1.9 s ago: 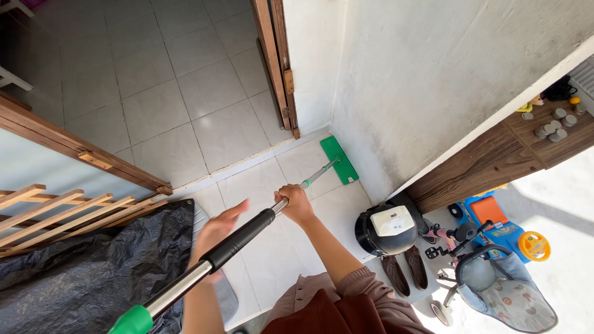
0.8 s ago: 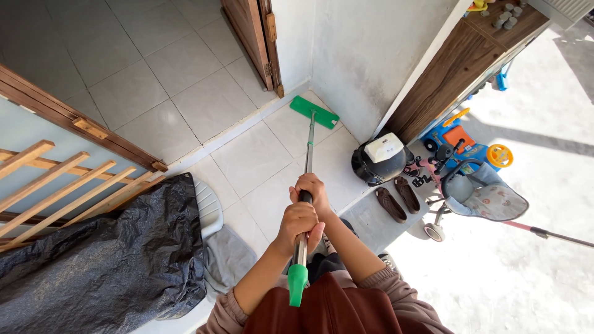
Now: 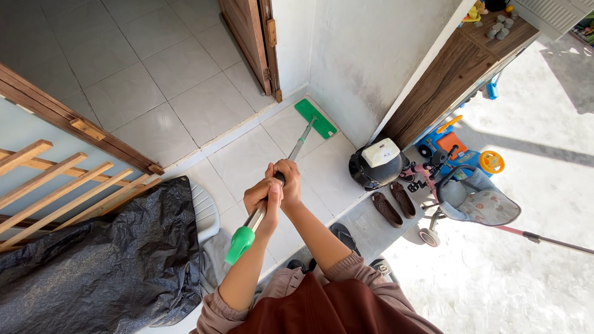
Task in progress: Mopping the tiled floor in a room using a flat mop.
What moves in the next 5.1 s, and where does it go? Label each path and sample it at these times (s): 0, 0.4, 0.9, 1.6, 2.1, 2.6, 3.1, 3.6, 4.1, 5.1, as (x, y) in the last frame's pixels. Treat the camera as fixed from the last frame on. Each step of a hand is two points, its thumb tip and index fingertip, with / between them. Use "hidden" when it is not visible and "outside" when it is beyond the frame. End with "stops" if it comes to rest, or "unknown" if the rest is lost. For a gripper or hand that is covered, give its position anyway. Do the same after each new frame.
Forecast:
green flat mop with metal handle: (301, 142) (301, 137) (299, 138) (301, 154) (302, 151) (303, 146) (299, 146) (249, 188) (213, 204) (285, 137)
left hand: (278, 186)/(275, 202) (277, 192)/(270, 204) (273, 188)/(262, 201) (285, 225)/(276, 238) (291, 221)/(280, 233) (290, 220)/(281, 232) (285, 211)/(276, 224) (225, 300)/(213, 311) outside (243, 209)/(249, 215)
right hand: (269, 167)/(277, 174) (269, 185)/(272, 182) (266, 184)/(271, 180) (271, 210)/(279, 207) (276, 205)/(283, 202) (275, 204)/(283, 202) (273, 198)/(279, 195) (216, 266)/(223, 259) (207, 270)/(205, 267) (264, 195)/(264, 192)

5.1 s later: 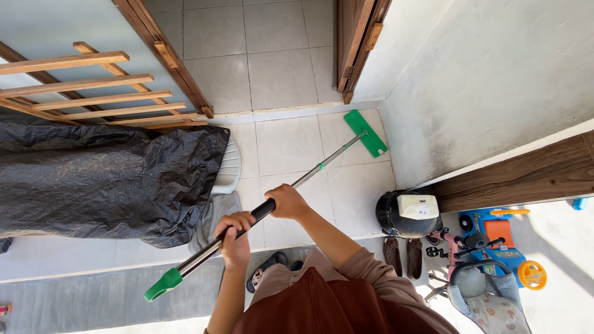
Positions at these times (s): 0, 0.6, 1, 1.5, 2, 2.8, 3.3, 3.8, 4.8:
green flat mop with metal handle: (320, 167) (326, 155) (236, 179) (243, 176) (264, 183) (197, 221) (250, 183) (257, 182) (239, 171)
left hand: (242, 223)/(244, 230) (269, 192)/(263, 206) (152, 258)/(151, 273) (157, 240)/(156, 252) (179, 239)/(181, 240) (38, 308)/(41, 317) (167, 235)/(169, 245) (173, 227)/(169, 240) (162, 232)/(162, 244)
right hand: (273, 207)/(274, 205) (286, 184)/(284, 183) (194, 231)/(195, 230) (200, 215)/(205, 217) (230, 213)/(227, 214) (150, 258)/(144, 258) (224, 211)/(221, 210) (228, 208)/(225, 207) (211, 212)/(207, 210)

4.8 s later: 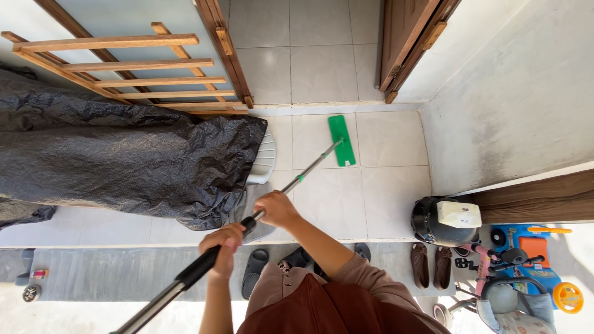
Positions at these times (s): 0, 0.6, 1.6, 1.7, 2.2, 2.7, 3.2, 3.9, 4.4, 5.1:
green flat mop with metal handle: (300, 178) (383, 164) (347, 163) (343, 147) (351, 126) (379, 99) (398, 97) (417, 98) (394, 17) outside
left hand: (231, 239)/(230, 250) (342, 208)/(333, 220) (279, 304)/(278, 313) (282, 275)/(283, 281) (345, 193)/(342, 201) (397, 191)/(383, 195) (427, 191)/(406, 199) (462, 203)/(438, 210) (405, 99)/(388, 100) (411, 9)/(393, 17)
right hand: (262, 215)/(258, 213) (339, 191)/(339, 192) (301, 231)/(295, 229) (303, 212)/(297, 211) (323, 177)/(327, 174) (357, 167)/(368, 165) (378, 168)/(397, 170) (389, 179)/(410, 181) (366, 88)/(380, 88) (367, 16)/(380, 18)

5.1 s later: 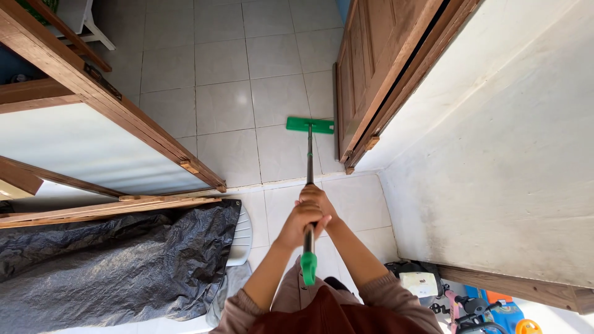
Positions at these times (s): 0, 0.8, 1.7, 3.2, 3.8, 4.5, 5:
green flat mop with metal handle: (310, 154) (319, 88) (320, 116) (320, 86) (319, 125) (321, 121) (318, 68)
left hand: (329, 218)/(314, 228) (334, 138)/(323, 145) (344, 167)/(327, 175) (334, 152)/(330, 164) (339, 208)/(330, 224) (346, 211)/(333, 222) (335, 138)/(331, 147)
right hand: (296, 201)/(308, 204) (307, 136)/(316, 136) (305, 165)/(319, 165) (307, 156)/(315, 154) (303, 193)/(322, 200) (307, 193)/(326, 197) (307, 135)/(322, 137)

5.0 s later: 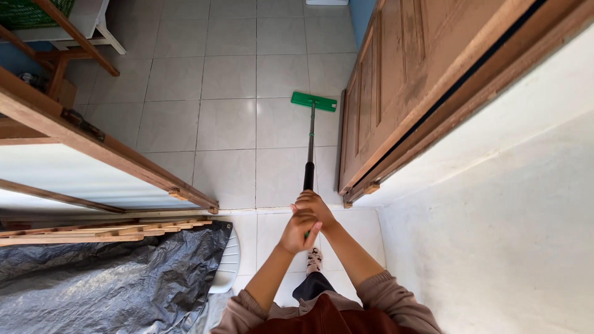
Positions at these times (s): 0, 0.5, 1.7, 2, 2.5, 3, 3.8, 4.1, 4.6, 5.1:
green flat mop with metal handle: (312, 136) (322, 103) outside outside outside outside outside outside outside outside
left hand: (319, 221)/(313, 230) (329, 184)/(322, 193) (296, 45)/(287, 54) (295, 31)/(286, 42) outside outside outside outside outside outside
right hand: (290, 205)/(307, 210) (297, 168)/(312, 176) (278, 46)/(289, 55) (279, 30)/(288, 40) outside/(285, 2) outside outside outside outside outside

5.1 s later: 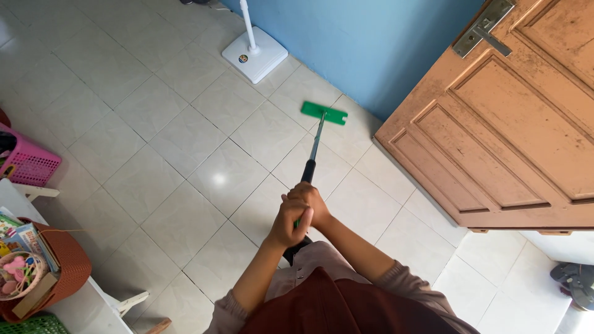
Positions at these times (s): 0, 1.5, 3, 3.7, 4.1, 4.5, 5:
green flat mop with metal handle: (316, 139) (286, 99) (272, 99) (264, 105) (252, 120) (270, 120) (252, 135)
left hand: (310, 210)/(302, 224) (257, 159)/(245, 168) (221, 158)/(212, 160) (216, 159)/(207, 162) (185, 177)/(176, 175) (209, 180)/(204, 180) (180, 196)/(174, 195)
right hand: (284, 196)/(296, 207) (243, 138)/(252, 156) (220, 135)/(223, 146) (213, 137)/(218, 150) (198, 144)/(203, 160) (214, 152)/(218, 164) (200, 162)/(204, 175)

